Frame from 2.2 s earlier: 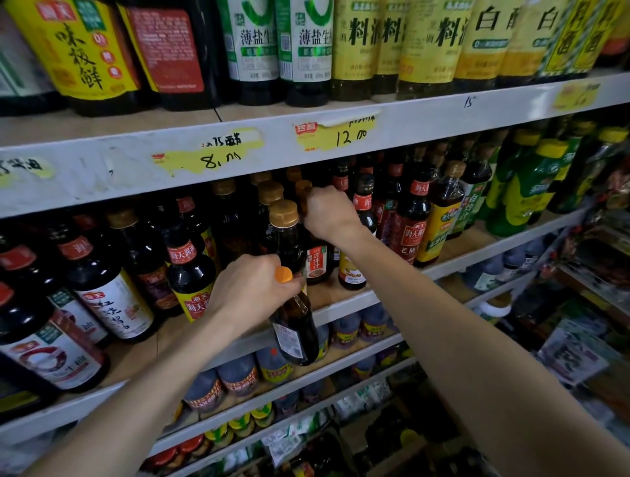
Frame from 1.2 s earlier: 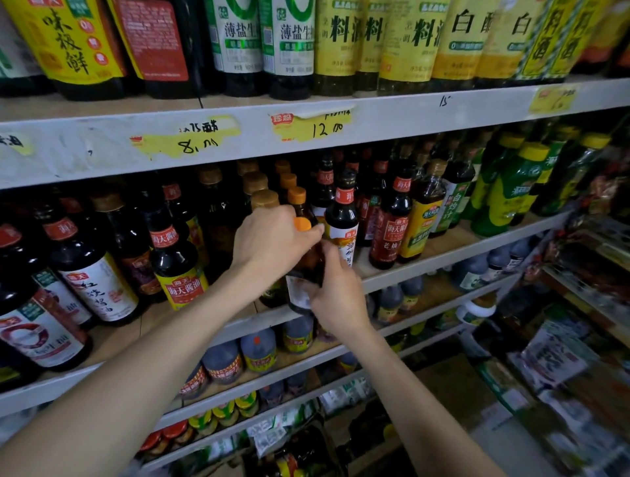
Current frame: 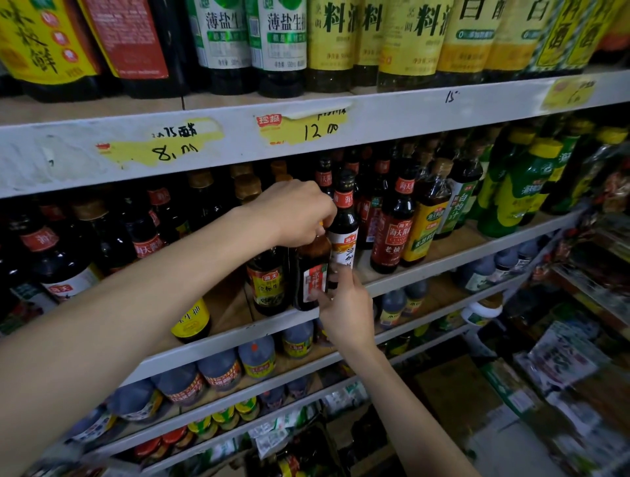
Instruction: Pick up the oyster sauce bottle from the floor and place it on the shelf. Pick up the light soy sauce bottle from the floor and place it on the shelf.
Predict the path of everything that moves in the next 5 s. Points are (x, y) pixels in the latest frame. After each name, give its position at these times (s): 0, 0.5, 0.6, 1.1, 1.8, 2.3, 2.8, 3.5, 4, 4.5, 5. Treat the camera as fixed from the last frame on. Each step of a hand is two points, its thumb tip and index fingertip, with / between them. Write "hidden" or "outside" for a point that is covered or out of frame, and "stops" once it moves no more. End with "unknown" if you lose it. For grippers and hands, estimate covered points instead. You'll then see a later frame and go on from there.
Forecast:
small orange-capped sauce bottle: (311, 270) (305, 264) (307, 262) (302, 252) stops
gold-capped light soy sauce bottle with yellow label: hidden hidden hidden hidden outside outside outside outside (435, 445) (422, 345) (294, 322)
gold-capped light soy sauce bottle with yellow label: hidden hidden hidden hidden outside outside outside outside outside (546, 424) (387, 366)
left hand: (325, 224)/(330, 218) (303, 214)/(306, 214) (305, 212)/(307, 215) (424, 343)/(416, 351) outside outside outside outside (477, 464)/(463, 411) (488, 337)/(468, 288) (339, 283)/(329, 256)
right hand: (314, 289)/(331, 265) (310, 279)/(320, 268) (309, 280)/(320, 271) (426, 410)/(431, 407) outside outside outside outside outside outside (407, 228)/(386, 241)

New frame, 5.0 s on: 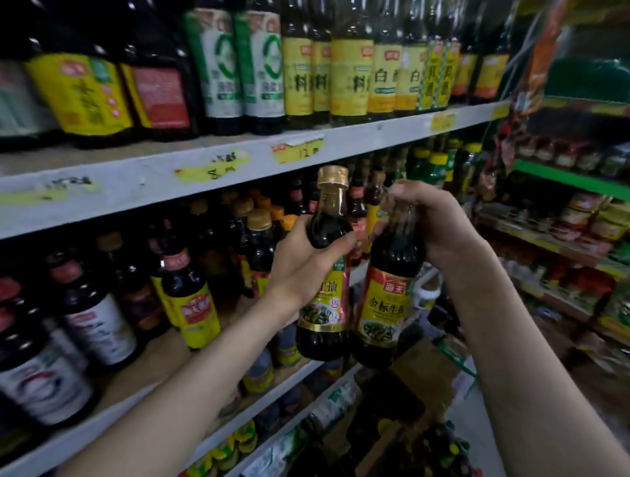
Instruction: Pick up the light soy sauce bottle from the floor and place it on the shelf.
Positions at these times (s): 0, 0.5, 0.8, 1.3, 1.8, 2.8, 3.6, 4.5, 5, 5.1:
gold-capped light soy sauce bottle with yellow label: (327, 270) (223, 332) (142, 354) (135, 383) (227, 356) (236, 270) (232, 286) (227, 279) (212, 244) (212, 244)
gold-capped light soy sauce bottle with yellow label: (390, 285) (311, 327) (259, 347) (260, 369) (320, 350) (326, 322) (305, 343) (289, 343) (288, 337) (287, 330)
left hand: (355, 233)/(339, 225) (252, 306)/(215, 279) (169, 318)/(130, 301) (163, 347)/(119, 340) (254, 326)/(217, 316) (255, 262)/(226, 249) (227, 237)/(219, 207) (214, 252)/(217, 222) (223, 253)/(232, 211) (233, 271)/(234, 243)
right hand: (387, 193)/(375, 205) (284, 257)/(290, 260) (226, 280)/(246, 277) (229, 305)/(242, 307) (293, 301)/(299, 298) (299, 284)/(309, 281) (280, 298)/(290, 295) (265, 300)/(276, 299) (265, 297)/(272, 296) (266, 288)/(272, 288)

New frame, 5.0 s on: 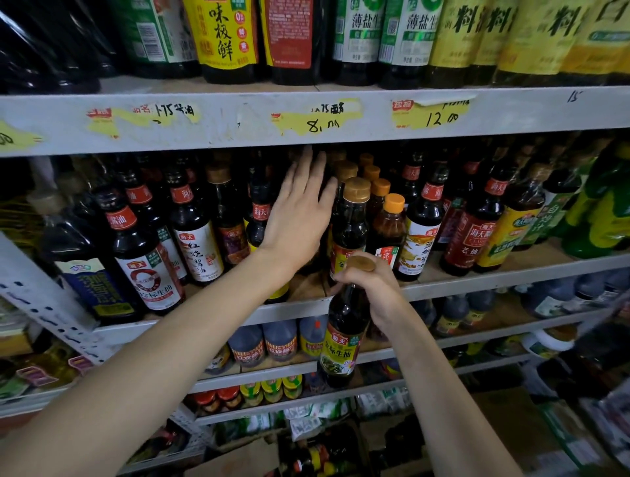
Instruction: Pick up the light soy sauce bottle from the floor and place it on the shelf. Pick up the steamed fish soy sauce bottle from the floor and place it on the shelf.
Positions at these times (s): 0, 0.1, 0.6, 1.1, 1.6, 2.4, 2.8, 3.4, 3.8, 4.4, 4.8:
gold-capped light soy sauce bottle with yellow label: (346, 327) (346, 320) (340, 279) (305, 249) (309, 247) hidden hidden hidden hidden hidden (311, 239)
square sauce bottle with orange label: hidden hidden hidden hidden hidden outside outside outside outside (484, 438) (517, 433)
left hand: (309, 216)/(330, 175) (312, 238)/(321, 210) (353, 306)/(347, 270) (262, 283)/(270, 279) (286, 304)/(291, 310) outside outside outside outside (495, 423)/(488, 405) (548, 364)/(527, 346)
right hand: (335, 277)/(344, 278) (338, 268)/(345, 270) (344, 228)/(358, 206) (288, 212)/(299, 177) (299, 212)/(315, 172) outside outside outside outside outside outside

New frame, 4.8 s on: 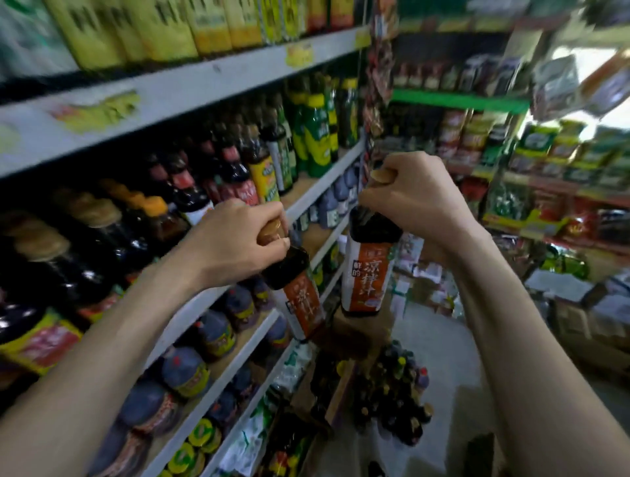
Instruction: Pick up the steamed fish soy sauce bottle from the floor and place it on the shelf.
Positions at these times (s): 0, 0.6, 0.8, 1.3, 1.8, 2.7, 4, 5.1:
square sauce bottle with orange label: (370, 256) (323, 234) (325, 218) (340, 167) (299, 144) (270, 157) hidden (266, 124)
square sauce bottle with orange label: (294, 290) (245, 284) (258, 264) (305, 203) (302, 199) (300, 200) (275, 155) (271, 166)
left hand: (290, 241)/(279, 240) (240, 232)/(224, 227) (249, 216)/(238, 213) (295, 175)/(285, 177) (293, 172)/(286, 168) (295, 171)/(289, 168) (281, 118)/(269, 110) (326, 180)/(320, 180)
right hand: (363, 193)/(393, 196) (298, 172)/(323, 174) (306, 166)/(326, 166) (327, 145)/(339, 140) (280, 123)/(292, 118) (249, 129)/(250, 130) (273, 170)/(284, 142) (324, 202)/(324, 196)

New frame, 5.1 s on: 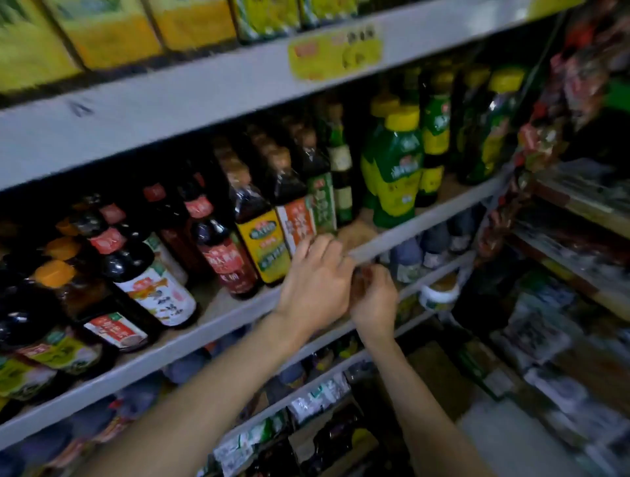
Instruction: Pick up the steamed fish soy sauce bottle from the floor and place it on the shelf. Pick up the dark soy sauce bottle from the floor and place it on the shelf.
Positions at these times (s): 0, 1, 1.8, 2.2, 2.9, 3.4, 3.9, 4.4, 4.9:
square sauce bottle with green label: hidden outside outside (343, 473) outside (216, 407) (295, 306) (352, 208) (333, 201)
black-capped dark soy sauce bottle with red label: hidden outside outside outside outside (328, 458) (397, 347) (412, 293) (380, 261)
left hand: (341, 272)/(338, 264) outside outside outside/(332, 463) (202, 454)/(159, 446) (210, 358)/(190, 347) (272, 269)/(288, 257) (314, 176)/(337, 164) (308, 162)/(329, 152)
right hand: (355, 283)/(361, 273) outside outside outside outside (332, 354)/(355, 351) (391, 287)/(407, 284) (402, 242)/(418, 238) (367, 217)/(366, 210)

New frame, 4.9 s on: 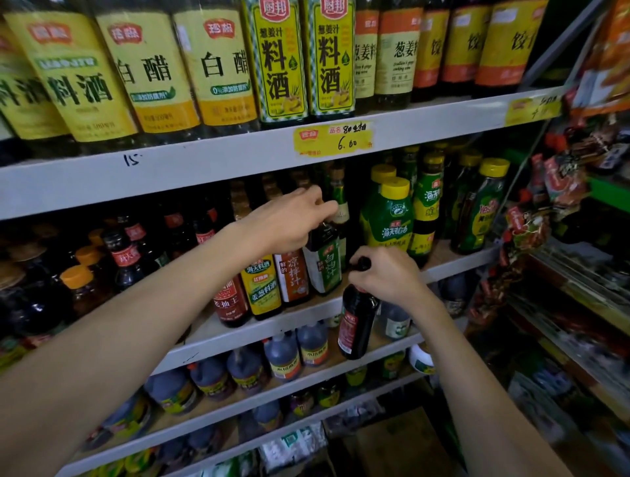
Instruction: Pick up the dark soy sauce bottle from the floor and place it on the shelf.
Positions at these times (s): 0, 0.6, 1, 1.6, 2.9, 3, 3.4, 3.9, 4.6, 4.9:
black-capped dark soy sauce bottle with red label: (356, 315) (338, 322) (334, 329) (336, 324) (214, 359) (186, 366) (141, 372) (124, 382) (90, 366) (89, 359)
left hand: (305, 218)/(323, 214) (332, 226)/(334, 215) (329, 220)/(334, 217) (308, 220)/(328, 203) (204, 393)/(235, 333) (178, 396)/(224, 335) (165, 380)/(174, 339) (152, 376)/(143, 350) (112, 364)/(105, 337) (110, 357)/(105, 329)
right hand: (350, 273)/(351, 266) (331, 288)/(332, 276) (327, 293)/(327, 278) (334, 289)/(339, 286) (211, 288)/(210, 288) (185, 293)/(179, 298) (126, 293)/(150, 280) (149, 260)/(150, 251) (165, 218)/(159, 208) (169, 213)/(168, 208)

